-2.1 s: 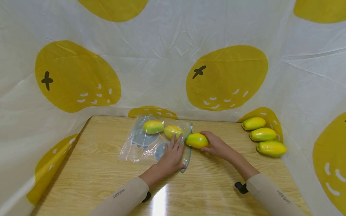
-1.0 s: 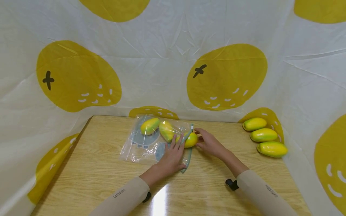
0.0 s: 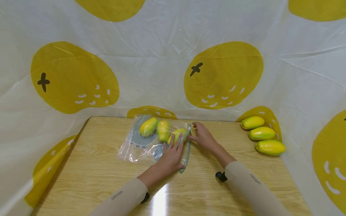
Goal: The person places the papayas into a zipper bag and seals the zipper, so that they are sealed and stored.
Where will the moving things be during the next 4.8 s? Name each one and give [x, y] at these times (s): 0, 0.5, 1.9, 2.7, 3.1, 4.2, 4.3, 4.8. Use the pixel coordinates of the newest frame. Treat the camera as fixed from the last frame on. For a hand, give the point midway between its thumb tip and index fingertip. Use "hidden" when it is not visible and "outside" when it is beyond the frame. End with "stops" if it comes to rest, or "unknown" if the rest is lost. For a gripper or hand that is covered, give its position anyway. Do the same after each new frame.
yellow-green papaya: [270, 148] [270, 148] [270, 148] [264, 150] [261, 151] [226, 142] [222, 141] [204, 140]
right hand: [194, 131] [201, 133] [269, 138] [270, 151] [267, 151] [232, 143] [228, 142] [211, 140]

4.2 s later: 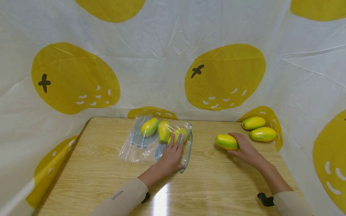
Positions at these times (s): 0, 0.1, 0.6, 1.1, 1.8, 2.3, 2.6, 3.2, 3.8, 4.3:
yellow-green papaya: [227, 142] [223, 141] [205, 140] [197, 141] [192, 142] [190, 143] [188, 144] [184, 146] [179, 147] [178, 147]
right hand: [233, 143] [228, 142] [211, 140] [204, 141] [197, 142] [197, 141] [194, 143] [194, 145] [191, 149] [199, 148]

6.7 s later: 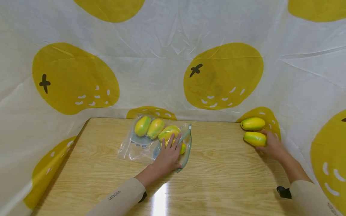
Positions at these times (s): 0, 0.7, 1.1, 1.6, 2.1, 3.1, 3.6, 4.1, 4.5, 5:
yellow-green papaya: [256, 139] [248, 142] [234, 143] [217, 144] [203, 145] [194, 147] [191, 145] [185, 149] [183, 148] [181, 144]
right hand: [263, 140] [255, 143] [241, 144] [223, 145] [209, 145] [200, 148] [199, 144] [194, 149] [192, 148] [193, 143]

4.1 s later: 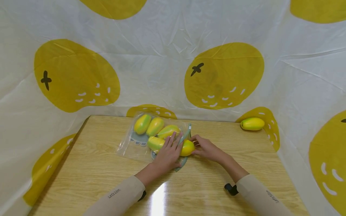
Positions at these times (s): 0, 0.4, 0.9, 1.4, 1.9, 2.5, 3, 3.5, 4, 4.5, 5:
yellow-green papaya: [185, 148] [182, 147] [182, 146] [179, 142] stops
yellow-green papaya: [252, 124] [252, 124] [252, 124] [252, 124] [252, 124] [252, 124] [250, 124] [249, 125] [248, 127] [247, 132] [245, 138]
right hand: [194, 148] [191, 147] [193, 142] [193, 140] [209, 139] [240, 128] [253, 123] [254, 125] [251, 127] [248, 132] [251, 137]

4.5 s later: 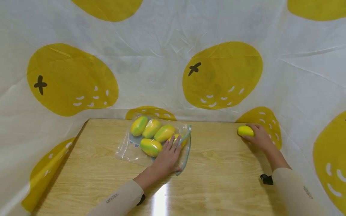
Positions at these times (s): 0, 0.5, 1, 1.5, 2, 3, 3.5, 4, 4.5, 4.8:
yellow-green papaya: [247, 131] [246, 137] [239, 139] [221, 145] [201, 152] [187, 156] [185, 154] [182, 153] stops
right hand: [249, 131] [252, 137] [246, 139] [228, 145] [208, 152] [195, 154] [193, 153] [192, 152] [190, 150] [188, 151]

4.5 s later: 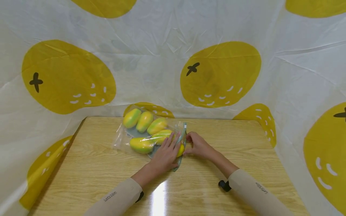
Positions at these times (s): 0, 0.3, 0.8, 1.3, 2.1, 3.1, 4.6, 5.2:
yellow-green papaya: [178, 150] [178, 149] [178, 150] [175, 151] [170, 151] stops
left hand: [184, 154] [183, 153] [183, 153] [183, 154] [183, 153] [183, 154] [185, 115] [187, 117]
right hand: [188, 147] [187, 148] [188, 145] [186, 145] [190, 140] [190, 129] [188, 124] [188, 122]

